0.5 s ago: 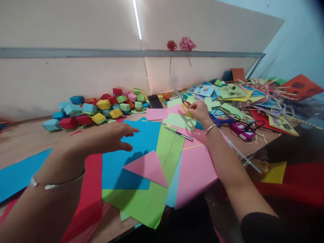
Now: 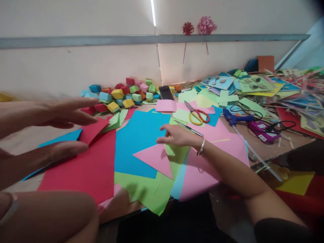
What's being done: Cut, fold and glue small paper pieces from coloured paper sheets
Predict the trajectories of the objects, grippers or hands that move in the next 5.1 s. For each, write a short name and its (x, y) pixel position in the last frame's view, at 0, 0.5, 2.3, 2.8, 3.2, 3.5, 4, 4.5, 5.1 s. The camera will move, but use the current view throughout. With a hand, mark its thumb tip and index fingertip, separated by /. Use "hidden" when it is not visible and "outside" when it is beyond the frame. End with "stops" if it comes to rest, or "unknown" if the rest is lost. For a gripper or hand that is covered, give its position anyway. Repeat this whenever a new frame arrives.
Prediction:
folded pink paper: (156, 159) (162, 129) (161, 107) (161, 107) (158, 113) (155, 117) (150, 79) (148, 112) (141, 125)
black and silver pen: (188, 128) (188, 128) (188, 128) (188, 128) (188, 128) (188, 128) (183, 126) (179, 126) (171, 129)
right hand: (158, 140)/(160, 131) (168, 129)/(169, 124) (176, 106)/(179, 115) (180, 103)/(182, 112) (181, 102)/(183, 111) (178, 103)/(179, 115) (194, 133)/(190, 128) (190, 128)/(186, 127) (182, 132)/(178, 130)

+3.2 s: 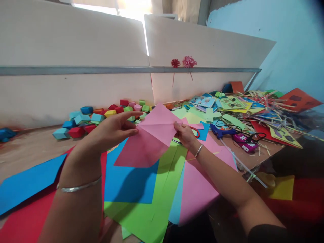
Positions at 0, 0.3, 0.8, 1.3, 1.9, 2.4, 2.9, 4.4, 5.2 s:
folded pink paper: (153, 132) (151, 137) (147, 105) (143, 131) (136, 145) (137, 146) stops
black and silver pen: (176, 142) (176, 142) (177, 142) (172, 142) (165, 146) (165, 148) (166, 144) (160, 147) (159, 150)
left hand: (143, 131)/(144, 118) (137, 132)/(144, 128) (129, 111)/(134, 110) (130, 145)/(133, 142) (128, 163)/(128, 160) (129, 161)/(133, 159) (125, 164)/(135, 155) (135, 155)/(134, 153) (150, 159)/(153, 149)
right hand: (174, 121)/(175, 129) (171, 123)/(172, 133) (187, 148)/(183, 144) (183, 143)/(179, 143) (176, 148)/(172, 146) (176, 148)/(170, 146) (177, 143)/(172, 142) (168, 145)/(162, 145) (171, 145)/(161, 151)

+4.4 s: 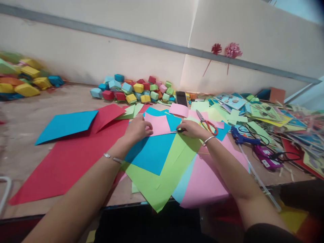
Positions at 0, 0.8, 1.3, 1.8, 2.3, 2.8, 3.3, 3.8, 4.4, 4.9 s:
black and silver pen: (176, 132) (174, 134) (173, 136) (169, 139) (168, 139) (164, 140) (163, 140) (157, 141) (184, 123) hidden
left hand: (151, 131)/(151, 129) (164, 139)/(169, 131) (165, 140)/(168, 130) (167, 143)/(170, 132) (158, 136)/(164, 131) (158, 134)/(164, 128) (150, 137)/(155, 134) (150, 135)/(155, 133) (152, 132)/(155, 127) (134, 119)/(134, 120)
right hand: (183, 132)/(177, 130) (186, 133)/(175, 136) (186, 137)/(175, 139) (180, 139)/(170, 141) (181, 139)/(171, 141) (172, 141)/(165, 142) (175, 140)/(165, 142) (161, 145)/(154, 142) (188, 128)/(185, 126) (171, 130)/(171, 134)

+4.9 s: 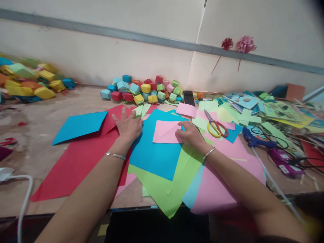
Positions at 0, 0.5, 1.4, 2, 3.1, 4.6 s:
folded light green paper: (138, 111) (151, 106) (177, 120) (171, 119) (165, 120) (161, 119)
black and silver pen: hidden hidden hidden (185, 136) (198, 131) (186, 122)
left hand: (142, 120)/(142, 120) (150, 114)/(151, 101) (172, 128)/(160, 108) (163, 120)/(160, 118) (160, 120)/(156, 118) (153, 119)/(150, 116)
right hand: (180, 132)/(179, 135) (179, 132)/(176, 133) (182, 128)/(180, 123) (183, 124)/(181, 126) (194, 116)/(194, 119) (195, 123)/(189, 123)

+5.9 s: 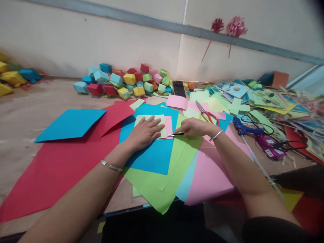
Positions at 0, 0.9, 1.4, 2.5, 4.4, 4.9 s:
folded light green paper: (152, 125) (151, 125) (151, 126) (153, 128) (155, 132) (155, 132)
folded red paper: (115, 117) (115, 117) (115, 117) (115, 117) hidden (138, 104)
black and silver pen: (175, 134) (171, 139) (166, 140) (161, 140) (180, 114) (181, 107)
right hand: (184, 135)/(173, 134) (183, 142)/(173, 142) (177, 144)/(166, 143) (172, 141)/(164, 143) (180, 117)/(174, 111) (182, 112)/(178, 105)

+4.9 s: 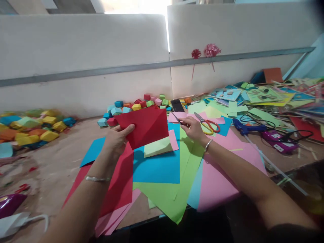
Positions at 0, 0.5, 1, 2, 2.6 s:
folded red paper: (144, 126) (146, 127) hidden hidden (162, 145)
black and silver pen: (180, 121) (175, 125) (171, 129) (180, 122) (179, 125)
right hand: (182, 125)/(176, 120) (179, 123)/(173, 123) (178, 127)/(173, 127) (185, 125)/(180, 122) (185, 128)/(181, 125)

